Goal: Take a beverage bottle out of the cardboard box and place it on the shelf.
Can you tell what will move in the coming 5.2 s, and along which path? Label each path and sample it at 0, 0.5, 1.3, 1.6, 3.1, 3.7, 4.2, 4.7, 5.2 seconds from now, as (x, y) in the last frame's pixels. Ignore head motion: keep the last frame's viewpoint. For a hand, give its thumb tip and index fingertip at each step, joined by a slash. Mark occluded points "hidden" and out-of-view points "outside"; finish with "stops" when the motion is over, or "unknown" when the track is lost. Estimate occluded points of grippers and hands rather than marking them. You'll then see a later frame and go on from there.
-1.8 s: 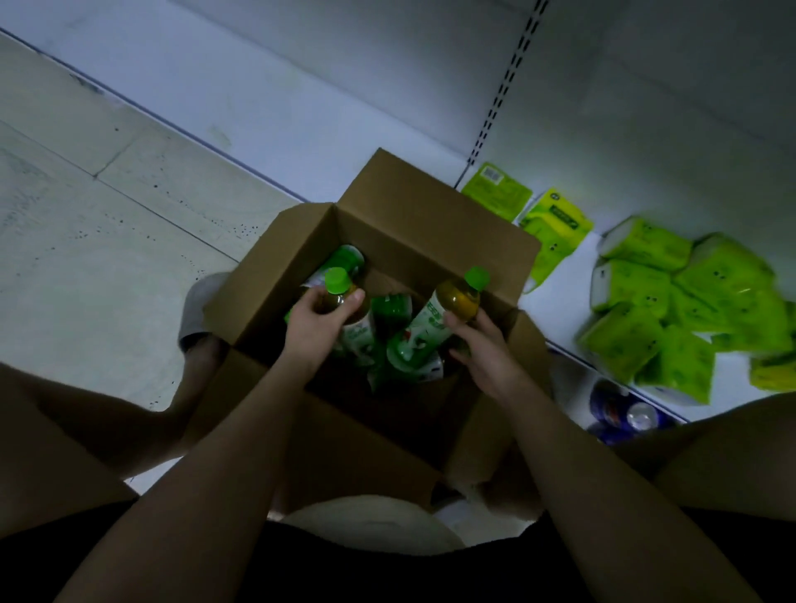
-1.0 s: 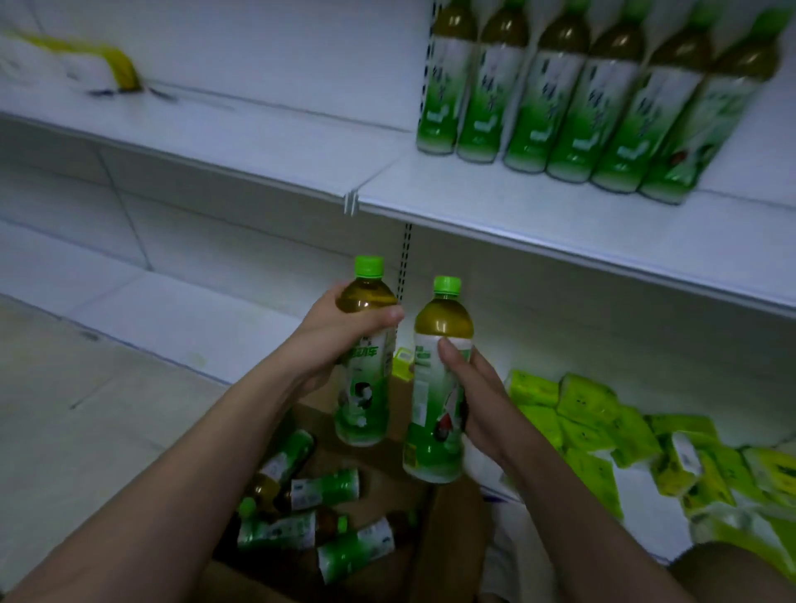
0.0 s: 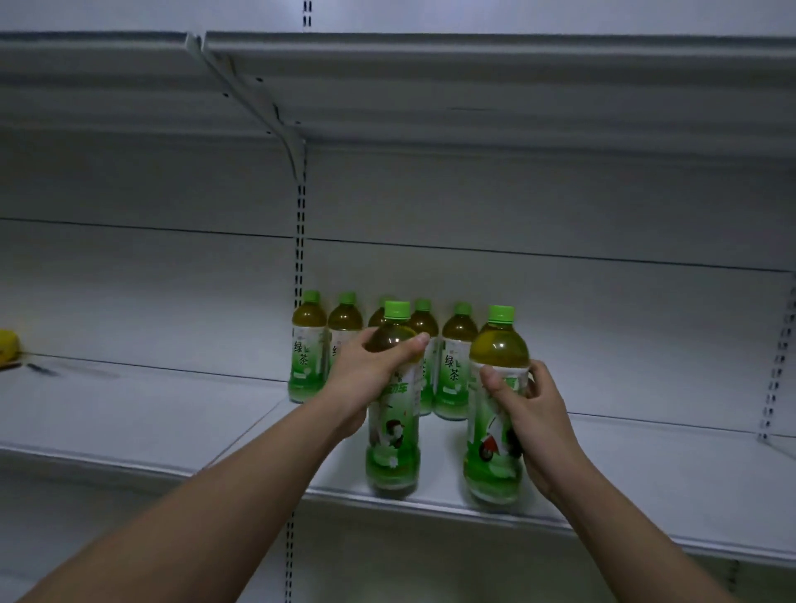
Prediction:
green tea bottle: (394, 402) (422, 398) (310, 370) (297, 360) (290, 355) stops
green tea bottle: (496, 407) (492, 400) (346, 368) (331, 362) (319, 351) stops
left hand: (428, 339)/(415, 335) (460, 405)/(424, 340) (327, 379)/(310, 341) (311, 368)/(297, 336) (188, 529)/(200, 520) outside outside outside outside
right hand: (484, 373)/(492, 358) (483, 376)/(499, 357) (332, 358)/(364, 335) (322, 352)/(351, 339) (262, 538)/(258, 557) outside outside outside outside

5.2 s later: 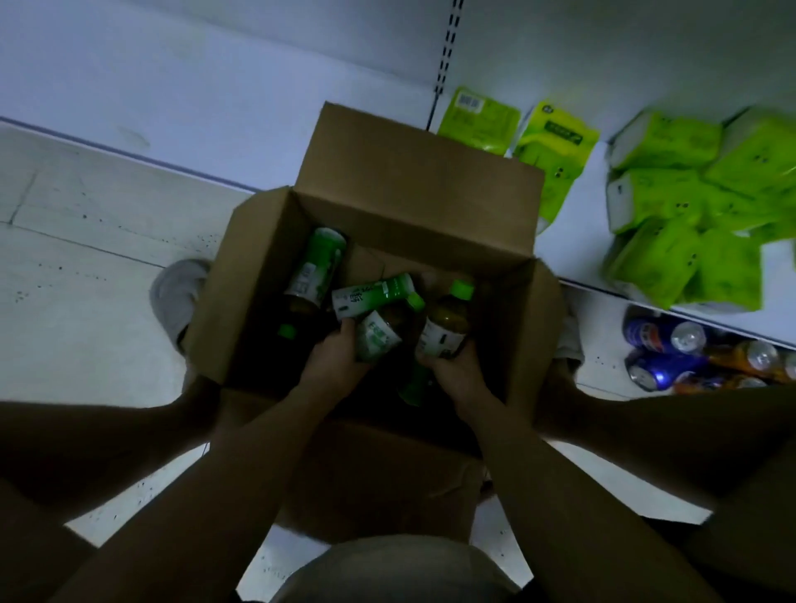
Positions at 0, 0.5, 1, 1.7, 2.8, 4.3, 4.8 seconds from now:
green tea bottle: (377, 334) (368, 290) hidden hidden hidden hidden hidden
green tea bottle: (439, 341) (461, 299) hidden hidden hidden hidden hidden
left hand: (373, 360)/(357, 318) (392, 312)/(361, 265) unknown
right hand: (417, 354)/(444, 328) (427, 309)/(471, 262) unknown

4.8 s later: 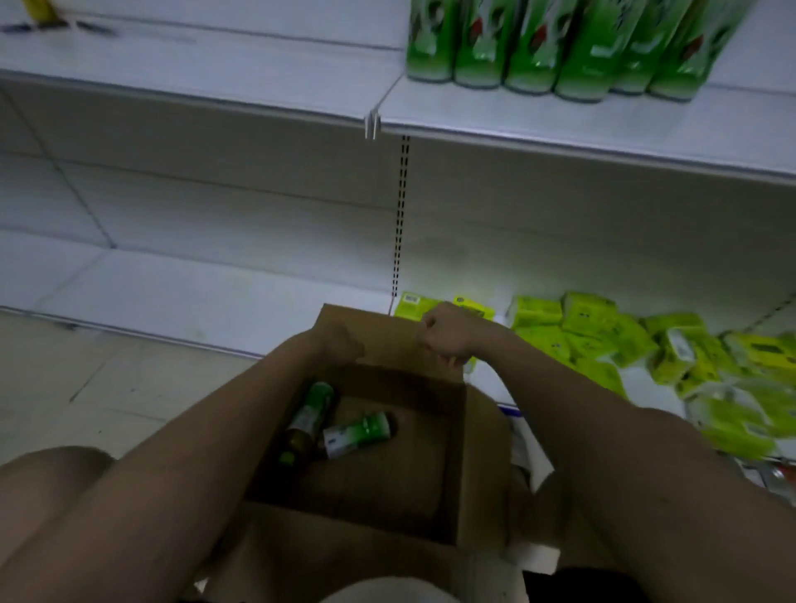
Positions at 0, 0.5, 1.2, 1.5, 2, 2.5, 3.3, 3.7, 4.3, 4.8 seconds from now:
green tea bottle: (306, 420) (306, 405) (312, 410) (310, 403) (333, 429) (403, 288) outside outside outside outside
green tea bottle: (351, 435) (347, 419) (347, 450) (368, 457) (402, 415) (464, 302) outside outside outside outside
left hand: (365, 345)/(351, 345) (318, 437)/(285, 433) (316, 449)/(285, 439) (316, 432)/(290, 422) (348, 407)/(334, 406) (420, 250)/(387, 246) outside outside (689, 67)/outside (669, 48)/outside
right hand: (422, 336)/(428, 355) (373, 430)/(374, 428) (365, 459)/(357, 440) (377, 466)/(380, 458) (403, 439)/(405, 416) (454, 336)/(453, 297) outside (795, 13)/outside (766, 41)/outside (733, 31)/(764, 27)

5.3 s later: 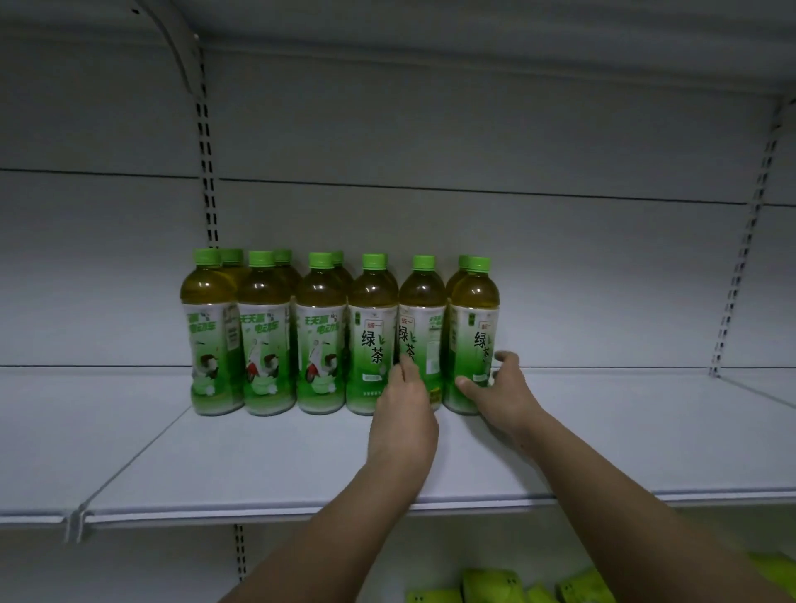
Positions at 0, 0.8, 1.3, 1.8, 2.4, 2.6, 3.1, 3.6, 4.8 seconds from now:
green tea bottle: (321, 334) (278, 334) (290, 334) (286, 333) (312, 334) stops
left hand: (411, 398)/(399, 342) (251, 391)/(162, 330) (281, 385)/(173, 330) (269, 375)/(164, 315) (371, 372)/(340, 304) (364, 374)/(344, 304) (372, 379)/(346, 305) (417, 390)/(431, 324) (308, 377)/(229, 305)
right hand: (458, 379)/(491, 354) (289, 369)/(316, 327) (294, 385)/(337, 310) (303, 361)/(334, 297) (365, 361)/(406, 295) (363, 360)/(402, 297) (391, 355)/(444, 292) (422, 367)/(494, 318) (382, 369)/(446, 309)

